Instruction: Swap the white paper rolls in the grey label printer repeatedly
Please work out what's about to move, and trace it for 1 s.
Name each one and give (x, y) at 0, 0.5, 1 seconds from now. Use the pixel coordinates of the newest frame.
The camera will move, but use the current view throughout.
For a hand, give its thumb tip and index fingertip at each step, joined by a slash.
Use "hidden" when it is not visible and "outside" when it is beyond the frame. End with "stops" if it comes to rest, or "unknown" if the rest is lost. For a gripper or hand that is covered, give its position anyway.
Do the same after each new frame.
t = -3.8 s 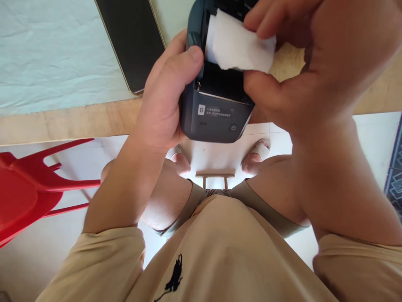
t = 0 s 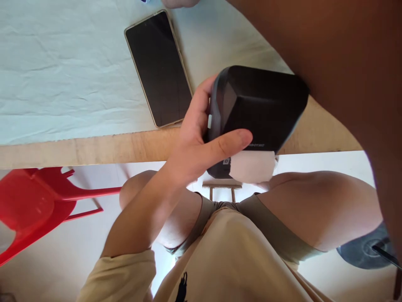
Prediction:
grey label printer with black lid: (251, 120) (253, 118) (261, 120)
left hand: (249, 132)/(235, 78) (248, 129)/(236, 78) (251, 128)/(247, 82)

